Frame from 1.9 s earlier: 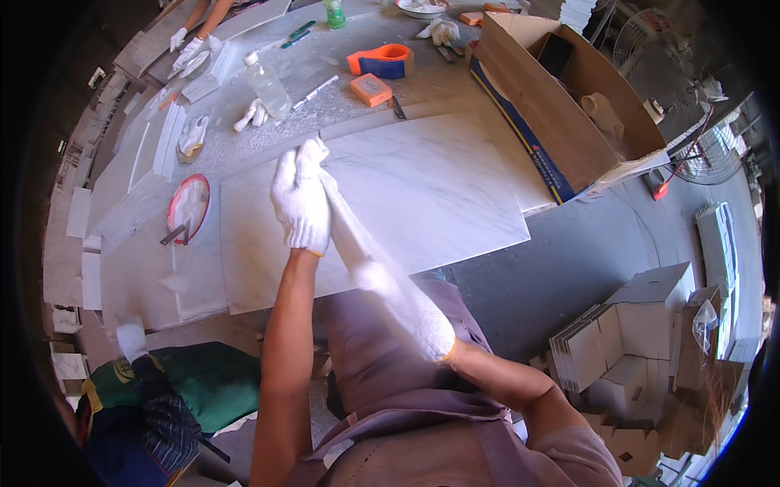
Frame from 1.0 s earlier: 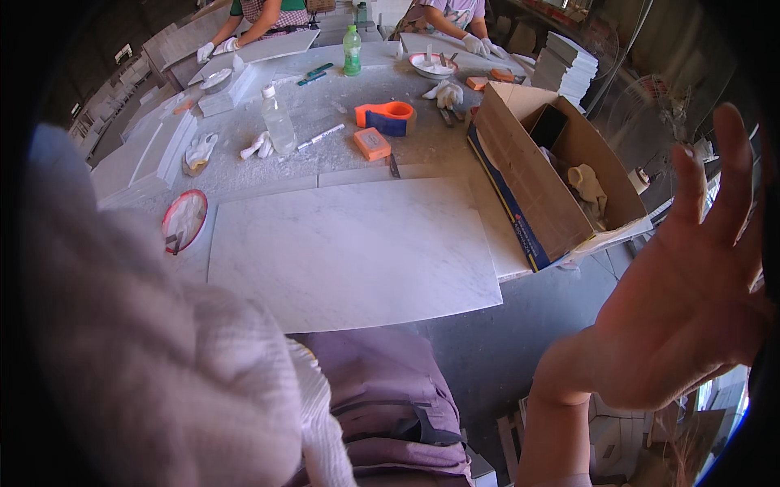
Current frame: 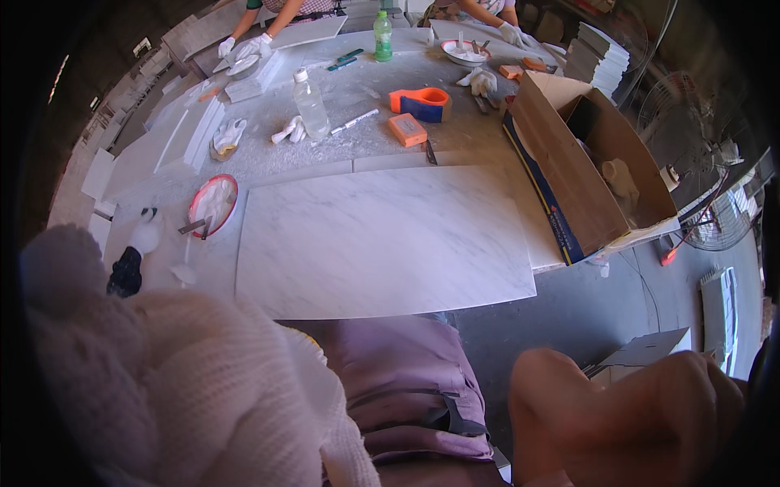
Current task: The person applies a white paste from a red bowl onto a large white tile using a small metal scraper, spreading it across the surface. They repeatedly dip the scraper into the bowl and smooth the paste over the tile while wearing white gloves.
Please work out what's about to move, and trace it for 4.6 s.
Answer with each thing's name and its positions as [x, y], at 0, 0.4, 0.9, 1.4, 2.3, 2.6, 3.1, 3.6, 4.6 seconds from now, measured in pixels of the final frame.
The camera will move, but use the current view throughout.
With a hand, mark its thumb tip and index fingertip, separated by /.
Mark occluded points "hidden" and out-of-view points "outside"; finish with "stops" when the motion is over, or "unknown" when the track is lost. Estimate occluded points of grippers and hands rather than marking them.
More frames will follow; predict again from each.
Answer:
white knit glove: [274, 396] [240, 384] [240, 396] [264, 390] [247, 377] [248, 374] [272, 373] [283, 339] [387, 262]
left hand: [253, 406]/[208, 203] [212, 367]/[165, 213] [205, 341]/[159, 213] [197, 317]/[157, 208] [174, 289]/[142, 220] [173, 286]/[144, 234] [173, 291]/[158, 277] [234, 277]/[201, 251] [336, 208]/[319, 179]
right hand: [602, 428]/[641, 348] [691, 407]/[729, 333] unknown

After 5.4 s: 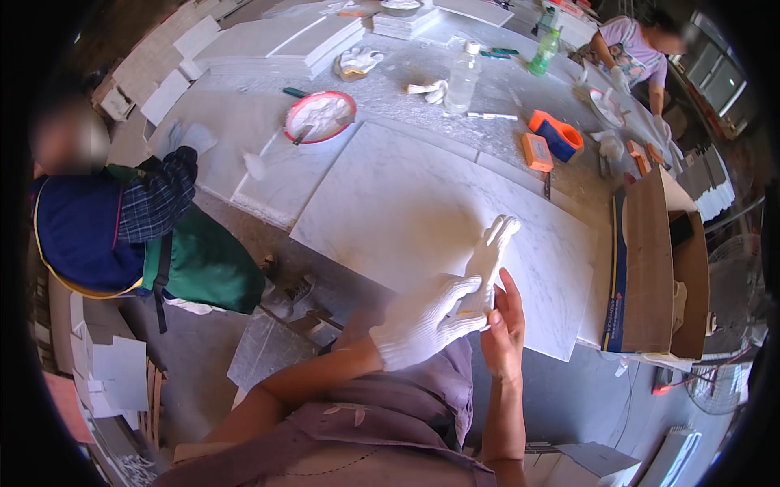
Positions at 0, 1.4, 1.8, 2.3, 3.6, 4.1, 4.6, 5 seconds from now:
white knit glove: [486, 262] [462, 264] [477, 286] [451, 274] [407, 236] [406, 258] [431, 236] hidden
left hand: [480, 321]/[478, 286] [479, 294]/[508, 266] [459, 337]/[477, 327] [435, 360]/[447, 348] [429, 324]/[450, 307] [444, 346]/[474, 340] [457, 310]/[475, 279] [463, 288]/[468, 266]
right hand: [497, 307]/[494, 275] [472, 311]/[469, 306] [489, 300]/[479, 290] [443, 295]/[452, 268] [377, 225]/[384, 194] [373, 240]/[377, 209] [404, 233]/[405, 204] [407, 242]/[412, 215]

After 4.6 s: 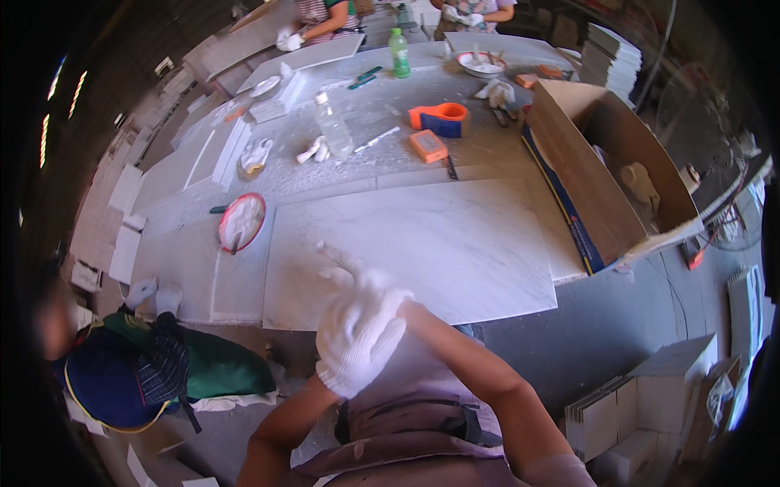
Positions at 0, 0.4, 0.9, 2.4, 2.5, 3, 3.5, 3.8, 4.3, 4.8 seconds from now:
small metal scraper: hidden hidden hidden hidden hidden hidden hidden [255, 217] [255, 214] [307, 210]
left hand: [400, 322]/[394, 290] [402, 300]/[398, 281] [426, 322]/[428, 307] [390, 287]/[384, 253] [398, 290]/[387, 253] [411, 307]/[403, 274] [417, 316]/[411, 288] [345, 298]/[338, 278] [330, 290]/[321, 269] [329, 290]/[321, 270]
right hand: [341, 281]/[328, 258] [350, 286]/[343, 263] [343, 281]/[338, 247] [515, 285]/[528, 256] [516, 284]/[528, 255] [515, 285]/[528, 256] [516, 285]/[528, 257] [468, 265]/[473, 244] [272, 216]/[270, 202] [340, 214]/[334, 208]

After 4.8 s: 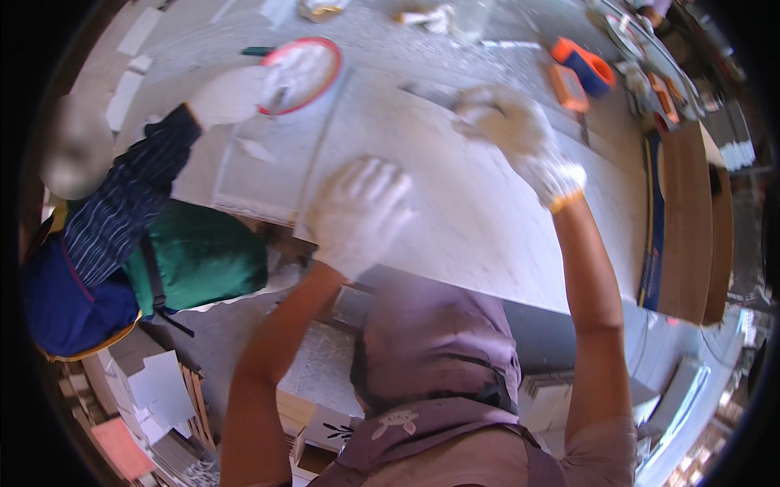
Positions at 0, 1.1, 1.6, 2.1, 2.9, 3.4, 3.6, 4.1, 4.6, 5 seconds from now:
small metal scraper: [429, 94] [506, 214] [502, 214] [495, 223] [496, 211] [469, 307] [453, 351] [454, 364] [459, 355] [460, 351]
right hand: [470, 119]/[460, 106] [505, 256]/[513, 210] [502, 255]/[502, 213] [512, 235]/[501, 206] [518, 229]/[503, 209] [493, 325]/[483, 297] [475, 364]/[466, 344] [484, 379]/[466, 350] [477, 366]/[462, 347] [471, 360]/[461, 346]

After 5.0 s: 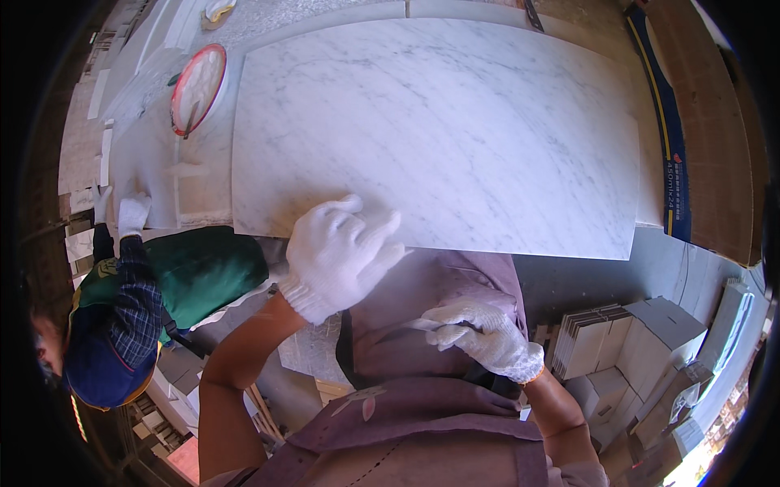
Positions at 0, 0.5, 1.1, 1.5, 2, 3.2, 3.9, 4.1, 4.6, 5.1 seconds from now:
small metal scraper: [424, 324] [410, 323] [361, 250] [241, 77] [220, 81] [287, 76] [504, 157] [521, 161] [488, 163] [466, 164]
left hand: [390, 249]/[391, 213] [424, 186]/[430, 141] [322, 196]/[316, 173] [339, 193]/[327, 167] [337, 197]/[323, 171] [331, 192]/[322, 167] [333, 180]/[323, 153] stops
right hand: [439, 334]/[427, 318] [431, 331]/[414, 313] [403, 273]/[368, 232] [255, 79]/[252, 68] [224, 72]/[224, 73] [308, 59]/[310, 59] [538, 169]/[526, 155] [554, 174]/[541, 159] [519, 172]/[507, 157] [495, 174]/[488, 155]

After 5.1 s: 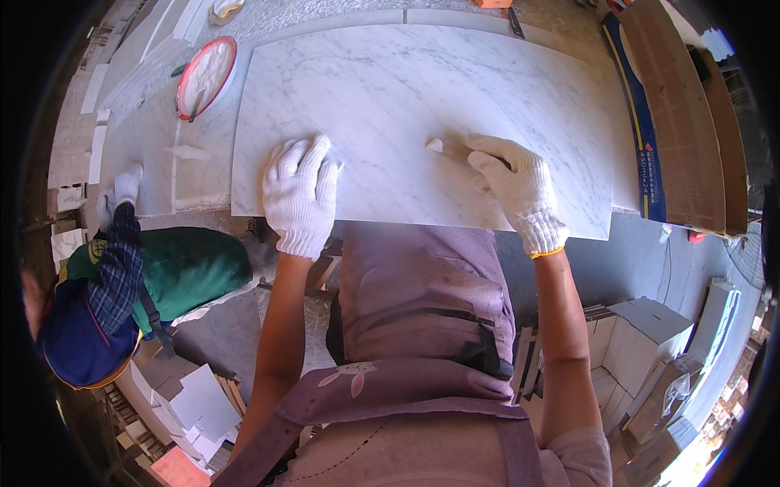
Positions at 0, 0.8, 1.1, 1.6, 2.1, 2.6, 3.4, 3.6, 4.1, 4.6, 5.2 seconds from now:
small metal scraper: [451, 149] [492, 122] [490, 117] [532, 126] [504, 120] [557, 148] [453, 166] [444, 160] [433, 153] [431, 146] [474, 160]
left hand: [332, 164]/[321, 140] [327, 164]/[319, 140] [327, 164]/[318, 140] [329, 163]/[319, 141] [330, 161]/[319, 138] [338, 163]/[325, 135] [344, 151]/[332, 125] stops
right hand: [477, 156]/[471, 141] [516, 137]/[511, 123] [511, 132]/[510, 116] [553, 140]/[548, 130] [528, 138]/[528, 120] [550, 182]/[532, 157] [467, 206]/[464, 160] [457, 205]/[446, 161] [447, 188]/[432, 152] [448, 180]/[429, 143] [482, 193]/[475, 155]

